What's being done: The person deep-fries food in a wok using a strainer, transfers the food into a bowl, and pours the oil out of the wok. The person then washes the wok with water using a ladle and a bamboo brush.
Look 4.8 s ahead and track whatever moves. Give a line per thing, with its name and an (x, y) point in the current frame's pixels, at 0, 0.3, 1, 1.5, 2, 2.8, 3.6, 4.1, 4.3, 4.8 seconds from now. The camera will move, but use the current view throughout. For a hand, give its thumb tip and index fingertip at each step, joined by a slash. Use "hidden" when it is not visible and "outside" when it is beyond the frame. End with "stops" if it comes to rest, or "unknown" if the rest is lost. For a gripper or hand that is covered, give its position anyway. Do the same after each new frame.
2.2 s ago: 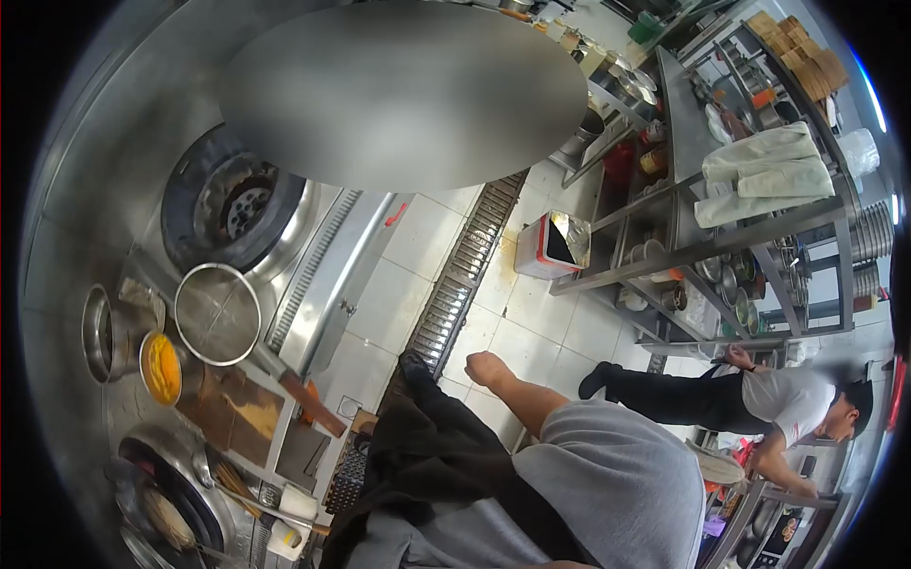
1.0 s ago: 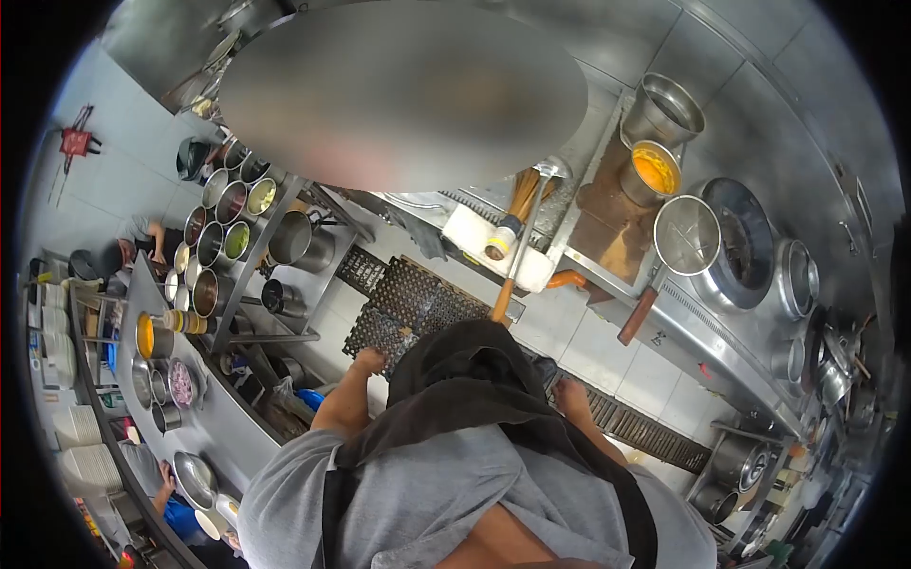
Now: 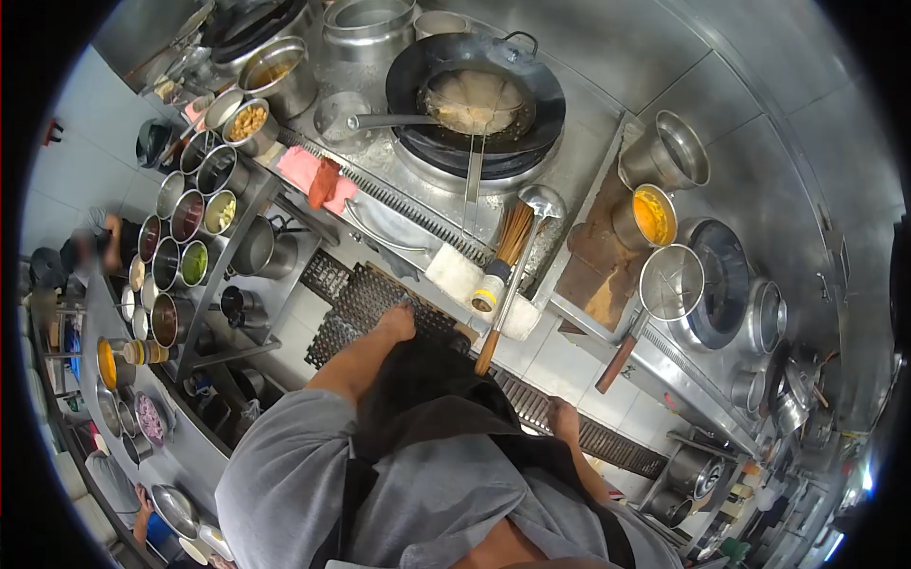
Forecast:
perforated metal skimmer: (467, 107) (467, 107) (467, 107) (467, 99) (482, 90) (448, 75) (340, 64) (333, 108) stops
fine mesh strainer with metal handle: (477, 102) (477, 102) (477, 102) (493, 91) (558, 73) (544, 72) (493, 90) (486, 62) (545, 65) (474, 108)
fried food pieces: (470, 111) (470, 111) (470, 111) (470, 100) (485, 91) (455, 77) (350, 67) (340, 108) stops
left hand: (410, 322)/(410, 309) (429, 311)/(439, 295) (410, 295)/(415, 299) (378, 104)/(384, 118) (430, 99)/(429, 99) (357, 107)/(362, 110) (261, 131)/(269, 131) (274, 163)/(281, 165) (275, 165)/(281, 171) (258, 180)/(276, 189)
right hand: (553, 404)/(552, 399) (560, 415)/(560, 414) (498, 264)/(501, 259) (497, 186)/(508, 169) (522, 209)/(530, 192) (510, 215)/(509, 200) (459, 161)/(465, 155) (467, 145)/(474, 138) (515, 165)/(533, 149) (481, 192)/(493, 186)

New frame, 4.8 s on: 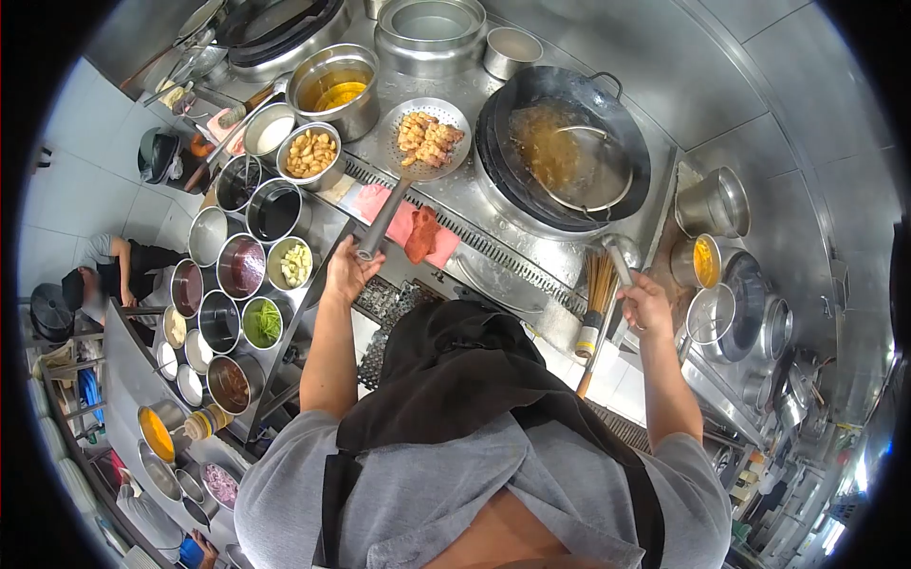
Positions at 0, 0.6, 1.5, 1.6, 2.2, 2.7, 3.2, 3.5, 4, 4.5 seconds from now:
fine mesh strainer with metal handle: (585, 169) (582, 111) (596, 127) (589, 125) (614, 168) (561, 135) (702, 149) (677, 181) (753, 196) (735, 199)
left hand: (351, 236)/(373, 246) (369, 343)/(367, 351) (370, 321)/(370, 328) (369, 323)/(368, 330) (374, 338)/(373, 344) (371, 335)/(369, 340) (367, 347)/(365, 355) (369, 335)/(367, 341) (372, 333)/(370, 339) (387, 309)/(385, 311)
right hand: (627, 288)/(626, 272) (604, 210)/(603, 201) (599, 226)/(598, 216) (598, 222)/(598, 212) (630, 293)/(632, 273) (595, 264)/(595, 248) (679, 253)/(689, 238) (670, 276)/(674, 262) (725, 261)/(726, 255) (687, 345)/(676, 348)

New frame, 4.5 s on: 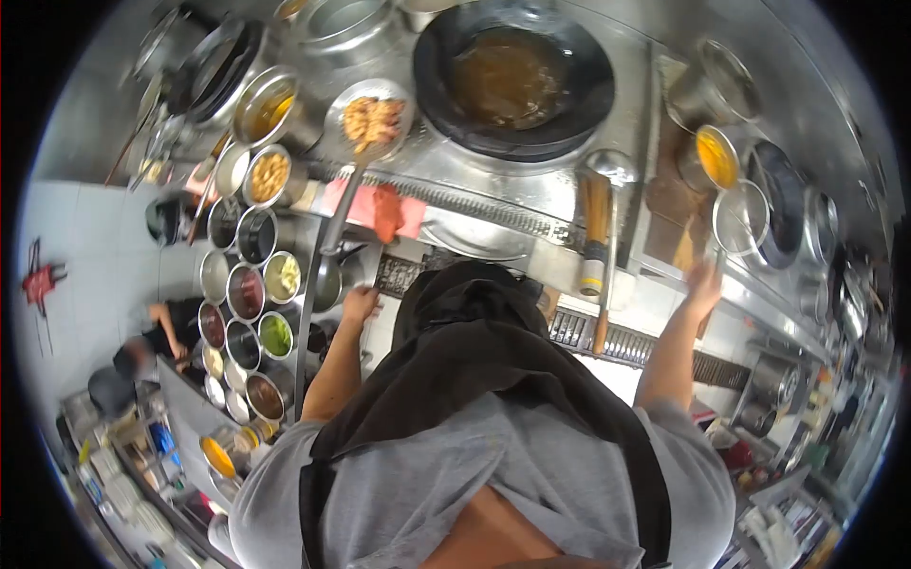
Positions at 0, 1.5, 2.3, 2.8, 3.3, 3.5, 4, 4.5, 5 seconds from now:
perforated metal skimmer: (369, 121) (368, 121) (360, 119) (356, 119) (354, 120) (344, 125) (329, 169) (281, 437) outside
fried food pieces: (372, 121) (364, 122) (355, 119) (349, 120) (333, 131) (308, 165) (313, 234) (295, 523) outside
left hand: (376, 292)/(377, 294) (334, 209)/(346, 210) (341, 186)/(339, 186) (337, 190)/(337, 192) (340, 209)/(345, 205) (339, 236)/(342, 242) (353, 286)/(355, 287) (379, 523)/(380, 516) outside
right hand: (710, 261)/(700, 267) (611, 305)/(616, 302) (613, 308)/(617, 308) (612, 309)/(616, 308) (612, 308)/(625, 294) (601, 278)/(605, 263) (533, 277)/(525, 266) (484, 322)/(476, 317) (409, 402)/(405, 396)

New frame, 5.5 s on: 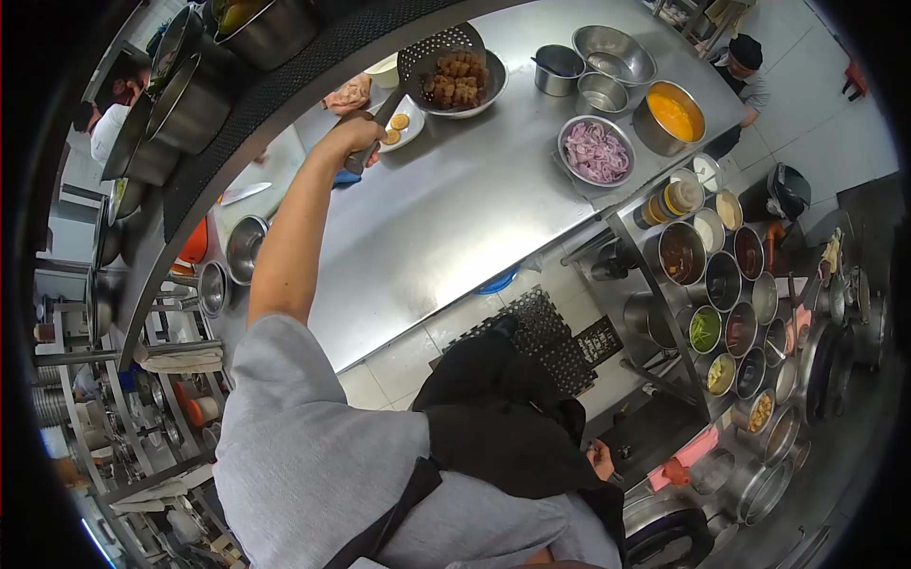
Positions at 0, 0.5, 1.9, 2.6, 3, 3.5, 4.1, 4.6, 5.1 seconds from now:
perforated metal skimmer: (443, 68) (452, 61) (742, 517) (740, 500) (724, 481) stops
fried food pieces: (457, 80) (464, 86) (662, 413) hidden hidden hidden hidden hidden hidden
long steel ladle with wooden grip: outside outside outside outside outside (731, 554) outside outside outside
small red rag: (675, 471) (675, 471) (675, 471) (675, 471) (675, 471) (675, 474) (688, 495) (660, 542) (667, 537)
left hand: (385, 135)/(381, 140) (374, 148)/(372, 136) (729, 509)/(740, 505) (734, 485)/(732, 482) (725, 454)/(717, 449) (682, 487)/(692, 478) (687, 509)/(686, 506) (659, 558)/(657, 551) (666, 554)/(665, 550)
right hand: (594, 447)/(597, 441) (600, 441)/(602, 435) (502, 557)/(497, 560) outside outside (724, 550)/(721, 551) outside outside outside

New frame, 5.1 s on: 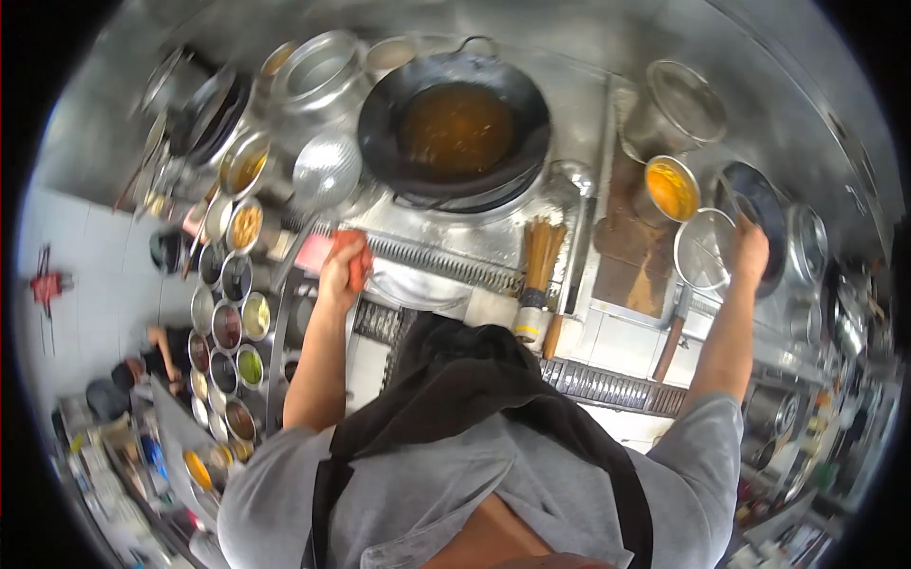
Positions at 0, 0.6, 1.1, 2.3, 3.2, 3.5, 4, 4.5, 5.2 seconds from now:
black wok: (454, 125) (454, 127) (457, 126) (601, 147) (759, 156) (758, 154) (766, 129) (762, 89) (450, 134)
long steel ladle with wooden grip: (572, 256) (572, 256) (574, 247) (703, 318) (841, 315) (844, 296) (863, 247) (830, 224) (570, 100)
small red rag: (353, 257) (399, 202) (412, 204) (499, 202) (732, 178) (741, 181) (753, 165) (706, 154) (397, 212)
metal tongs: (733, 199) (741, 217) stops
left hand: (360, 244)/(363, 241) (390, 179)/(404, 190) (416, 197)/(413, 187) (509, 195)/(513, 188) (742, 158)/(754, 173) (749, 162)/(759, 175) (762, 147)/(767, 157) (714, 137)/(729, 158) (402, 203)/(405, 194)
right hand: (740, 223)/(742, 213) (628, 311)/(634, 300) (548, 329)/(568, 309) (663, 448)/(671, 451) (815, 421)/(818, 424) (825, 405)/(830, 406) (860, 362)/(866, 354) (821, 369)/(832, 348) (565, 229)/(575, 216)

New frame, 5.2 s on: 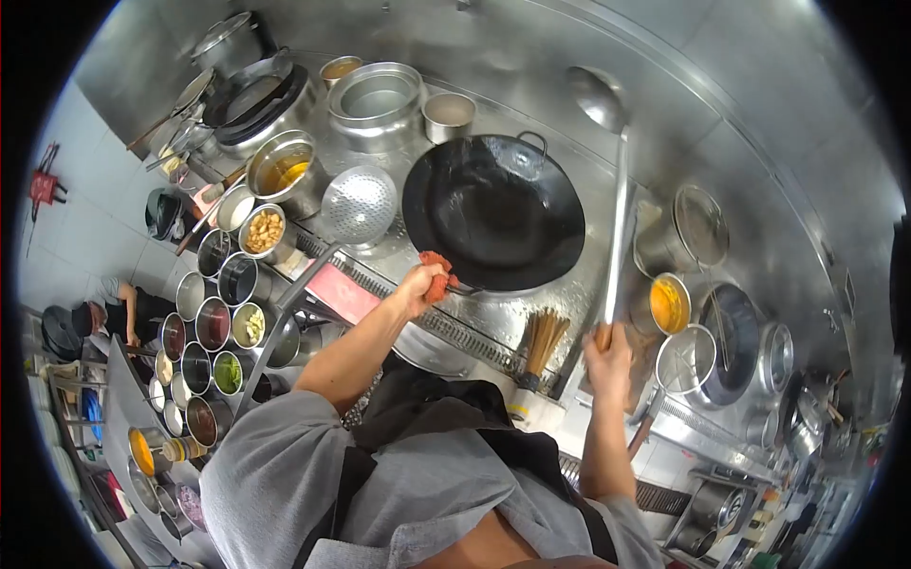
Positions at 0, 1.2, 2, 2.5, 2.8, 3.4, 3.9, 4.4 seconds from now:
long steel ladle with wooden grip: (619, 220) (347, 109) (562, 229) (542, 300) (517, 243) (366, 93) (344, 107) (449, 147)
small red rag: (434, 276) (345, 289) (341, 298) stops
left hand: (447, 272)/(450, 264) (339, 291)/(326, 271) (371, 425)/(373, 427) (414, 412)/(415, 415) (391, 417)/(392, 420) (348, 389)/(351, 394) (315, 403)/(320, 409) (341, 374)/(343, 374)
right hand: (593, 336)/(603, 326) (361, 117)/(362, 119) (579, 273)/(578, 267) (560, 379)/(568, 354) (542, 328)/(552, 298) (390, 126)/(395, 114) (355, 114)/(357, 116) (474, 183)/(472, 179)

